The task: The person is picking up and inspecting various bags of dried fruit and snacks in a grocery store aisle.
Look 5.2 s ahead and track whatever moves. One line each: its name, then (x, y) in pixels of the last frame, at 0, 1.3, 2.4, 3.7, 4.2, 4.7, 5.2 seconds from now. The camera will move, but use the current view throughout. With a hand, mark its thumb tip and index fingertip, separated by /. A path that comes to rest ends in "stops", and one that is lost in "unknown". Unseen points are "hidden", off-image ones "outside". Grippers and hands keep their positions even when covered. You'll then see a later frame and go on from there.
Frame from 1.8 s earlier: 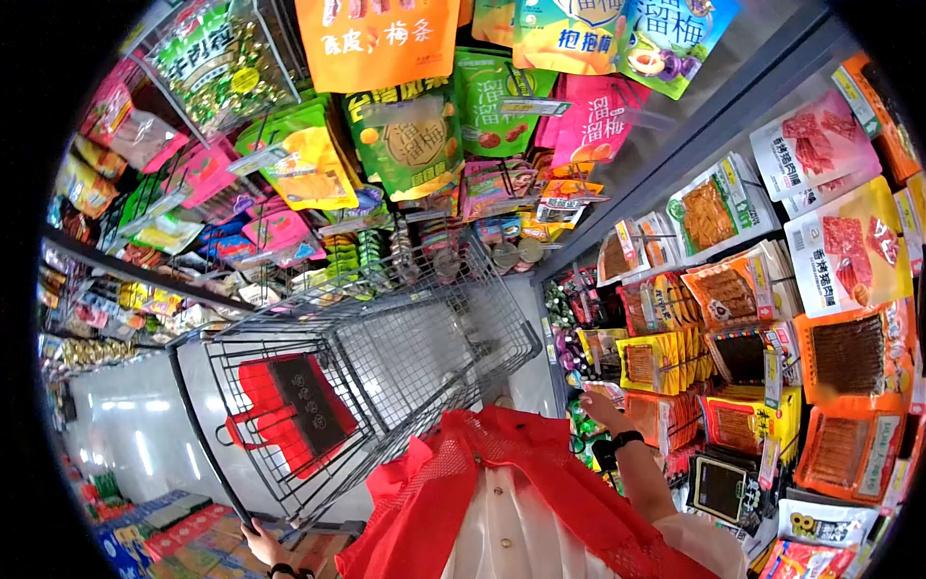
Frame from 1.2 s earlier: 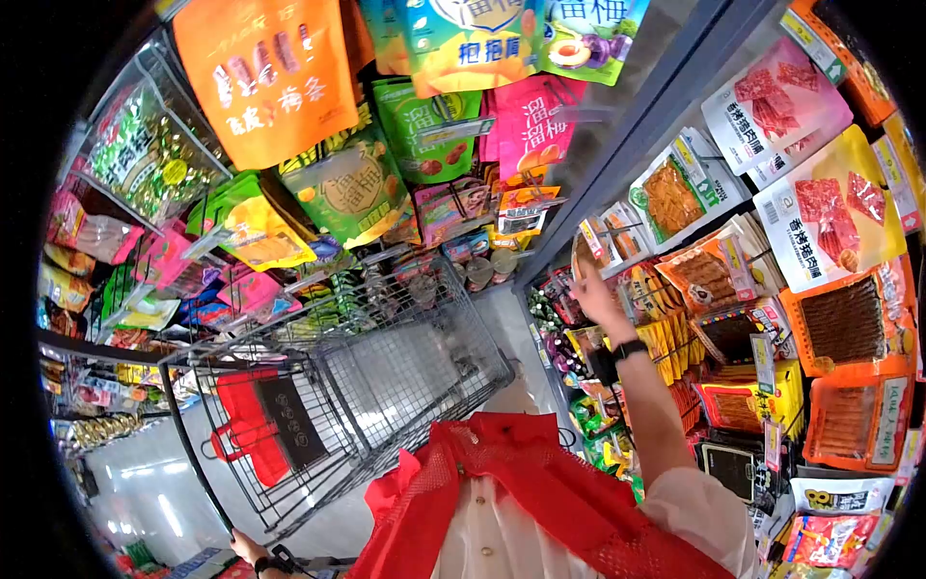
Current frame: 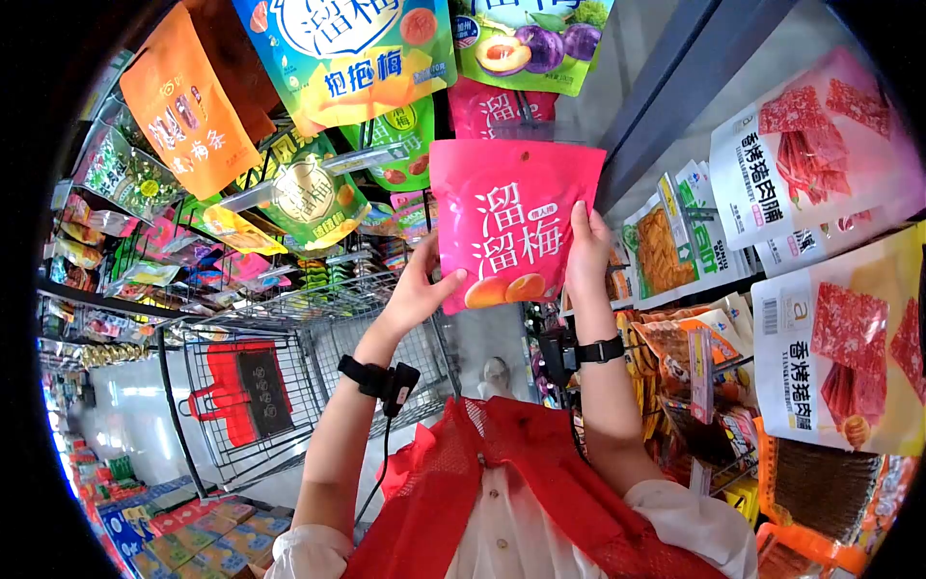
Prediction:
pink plum snack bag: (514, 224) (304, 370) (408, 334) stops
pink plum snack bag: (502, 113) (502, 113) (502, 113) (502, 113) (502, 127) (492, 155) (469, 276)
left hand: (462, 266)/(445, 228) (284, 418)/(283, 384) (402, 354)/(402, 351) (363, 325)/(370, 317) (382, 319)/(380, 291) (398, 338)/(398, 317) (433, 307)/(412, 271)
right hand: (581, 199)/(564, 201) (299, 417)/(291, 404) (430, 430)/(442, 410) (430, 392)/(444, 363) (505, 152)/(532, 127) (511, 146)/(515, 142) (500, 274)/(499, 254)

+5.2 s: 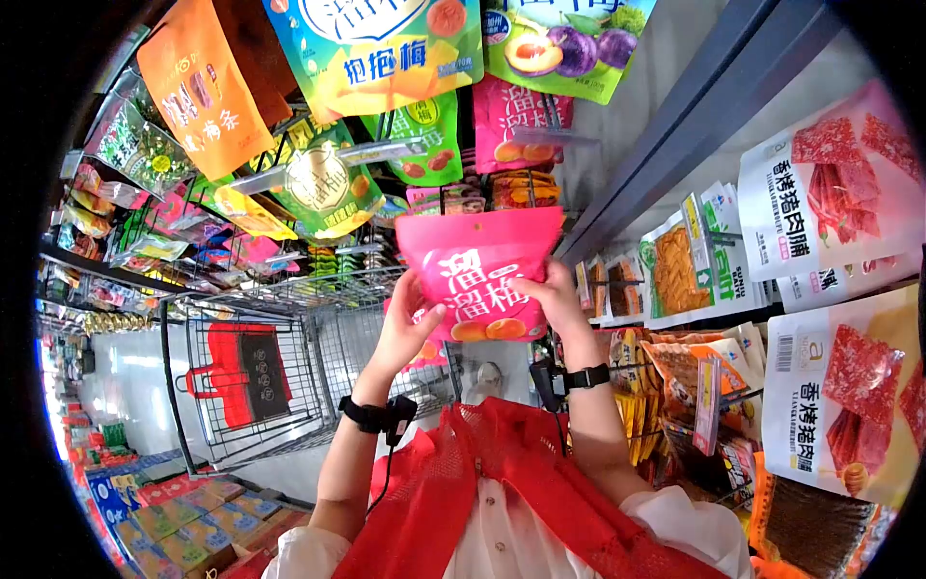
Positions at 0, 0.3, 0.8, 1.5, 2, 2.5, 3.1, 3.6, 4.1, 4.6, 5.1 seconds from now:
pink plum snack bag: (480, 275) (426, 298) (312, 368) (90, 349) (130, 434) (273, 378) (326, 378) (394, 336) (419, 324) (405, 318) (405, 318)
pink plum snack bag: (521, 123) (521, 123) (521, 123) (521, 123) (521, 123) (521, 123) (521, 123) (521, 123) (521, 123) (526, 134) (516, 155)
left hand: (441, 304)/(422, 265) (394, 317)/(398, 307) (264, 386)/(259, 362) outside (394, 553)/(403, 558) (242, 348)/(267, 338) (300, 379)/(308, 374) (377, 337)/(378, 335) (411, 337)/(404, 322) (396, 315)/(395, 297) (398, 318)/(399, 300)
right hand: (513, 277)/(513, 256) (456, 310)/(457, 279) (310, 426)/(308, 375) unknown

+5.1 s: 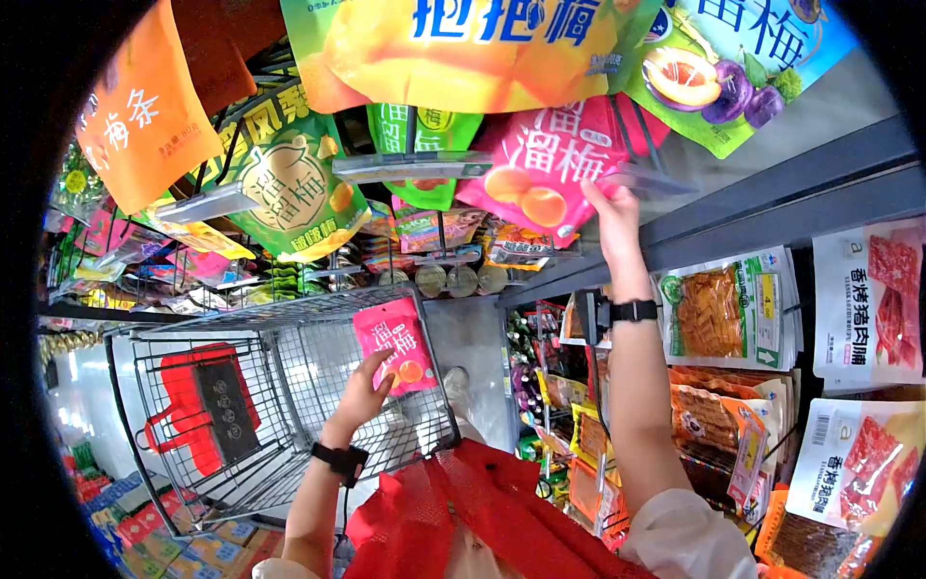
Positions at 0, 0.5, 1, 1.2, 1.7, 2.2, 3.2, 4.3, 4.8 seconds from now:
pink plum snack bag: (553, 162) (517, 323) (350, 440) (337, 444) (339, 401) (374, 362) (393, 359) stops
pink plum snack bag: hidden (560, 115) (560, 115) (560, 115) (560, 115) (560, 115) (560, 115) (567, 125) (600, 225)
left hand: (392, 374)/(391, 350) (443, 381)/(444, 337) (372, 459)/(377, 423) (343, 448)/(351, 434) (337, 402)/(342, 398) (367, 377)/(347, 363) (344, 387)/(340, 360) (610, 108)/(595, 99) (611, 230)/(607, 221)
right hand: (584, 180)/(587, 173) (632, 295)/(623, 277) (442, 424)/(439, 405) (366, 455)/(367, 433) (395, 444)/(410, 430) (427, 453)/(430, 444) (442, 415)/(443, 403) (611, 305)/(600, 295) (672, 307)/(647, 280)

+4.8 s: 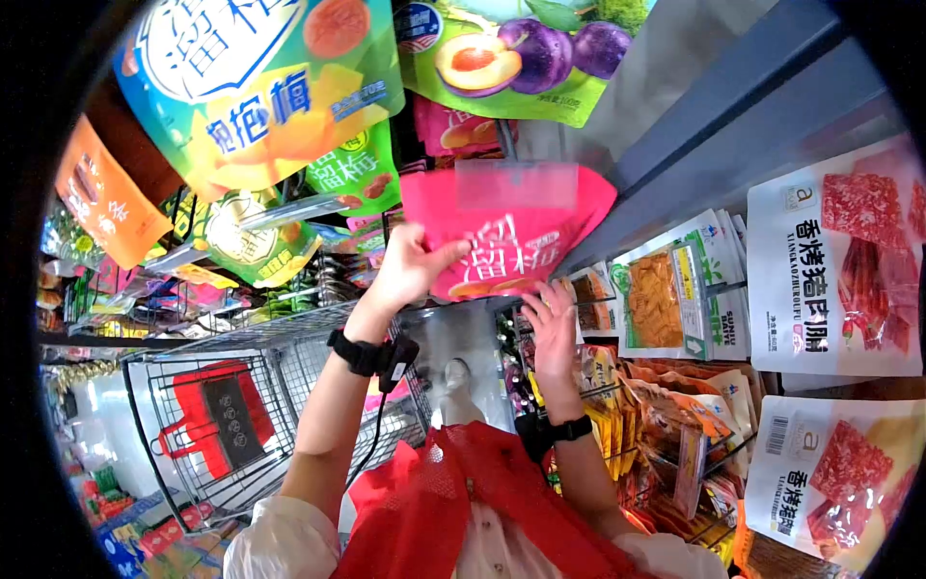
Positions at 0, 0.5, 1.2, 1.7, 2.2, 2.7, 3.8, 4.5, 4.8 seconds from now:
pink plum snack bag: (503, 232) (410, 358) (338, 401) (376, 367) (374, 364) stops
pink plum snack bag: (460, 127) (460, 127) (460, 127) (460, 127) (460, 127) (460, 127) (473, 132) (494, 260) (419, 390)
left hand: (466, 242)/(464, 234) (351, 359)/(359, 349) (318, 412)/(323, 410) (363, 392)/(357, 381) (361, 397)/(367, 380) (338, 324)/(329, 289) (404, 312)/(412, 279) (402, 346)/(393, 307) (371, 427)/(374, 409)
right hand: (573, 304)/(553, 278) (422, 400)/(424, 382) (366, 435)/(379, 422) (381, 443)/(391, 432) (397, 434)/(407, 424) (439, 283)/(464, 264) (510, 122)/(511, 116) (544, 284)/(530, 267) (453, 388)/(457, 379)

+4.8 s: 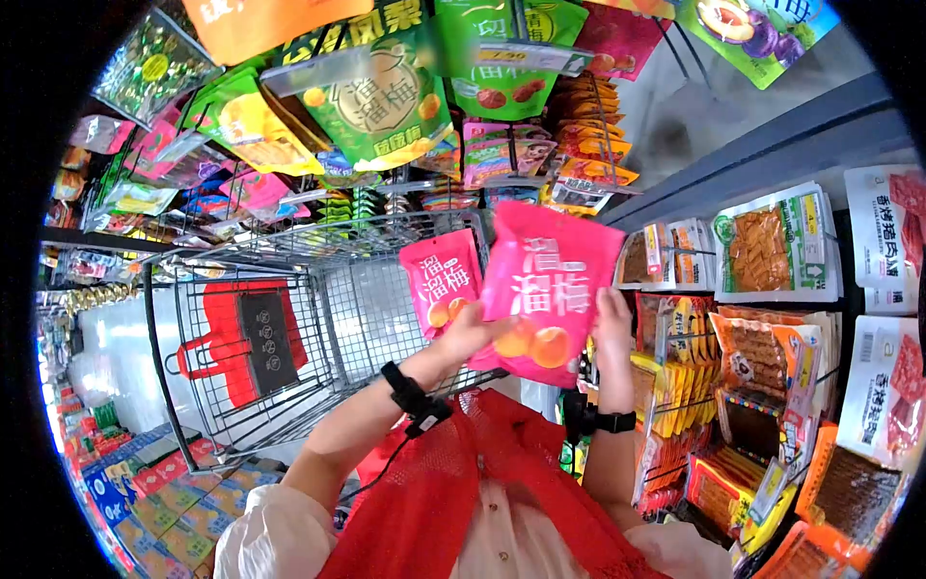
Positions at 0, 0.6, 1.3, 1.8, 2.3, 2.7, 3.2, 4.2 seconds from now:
pink plum snack bag: (548, 292) (444, 281) (448, 276) (454, 258) stops
pink plum snack bag: (619, 41) (619, 41) (619, 41) (619, 41) (622, 53) (639, 65) (687, 127) (432, 310)
left hand: (517, 317)/(514, 300) (435, 304)/(424, 297) (443, 328)/(440, 320) (433, 233)/(421, 216) (524, 227)/(521, 205) (532, 221)/(531, 203) (589, 221)/(592, 199) (400, 299)/(416, 300)
right hand: (604, 286)/(598, 281) (527, 344)/(535, 330) (537, 336)/(544, 324) (605, 171)/(616, 166) (650, 39)/(653, 34) (675, 63)/(669, 63) (724, 169)/(706, 160) (462, 314)/(493, 278)

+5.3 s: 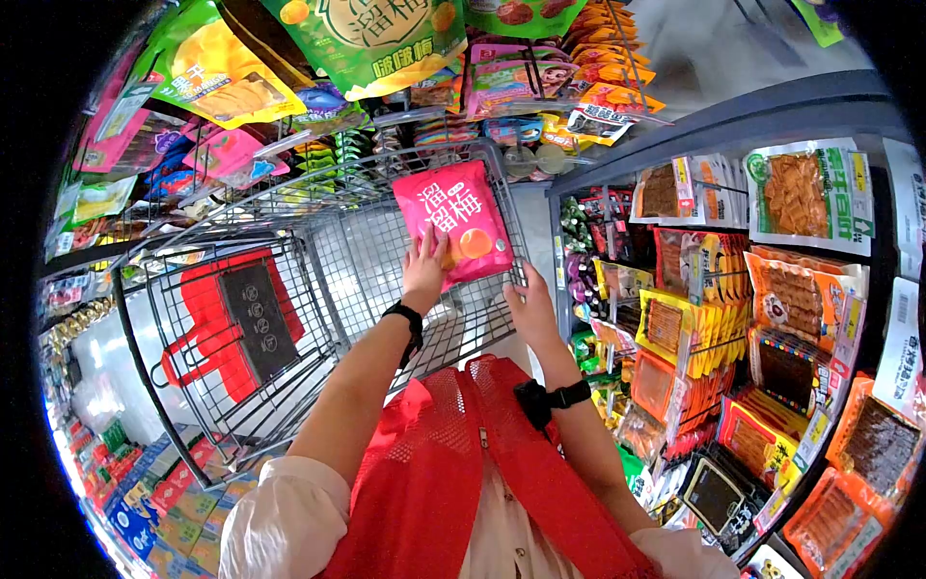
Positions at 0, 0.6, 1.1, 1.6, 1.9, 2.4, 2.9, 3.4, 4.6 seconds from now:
pink plum snack bag: outside outside outside outside outside outside outside hidden (700, 76)
left hand: (441, 265)/(443, 227) (458, 270)/(433, 227) (459, 265)/(446, 261) (454, 261)/(439, 245) (449, 254)/(422, 233) (427, 249)/(399, 227) (632, 60)/(620, 28) outside (776, 55)/(765, 37)
right hand: (506, 282)/(526, 258) (503, 290)/(517, 267) (491, 268)/(504, 275) (481, 240)/(470, 245) (490, 239)/(487, 242) (573, 260)/(559, 256) (697, 260)/(686, 253) (768, 221)/(763, 209) (810, 104)/(796, 89)

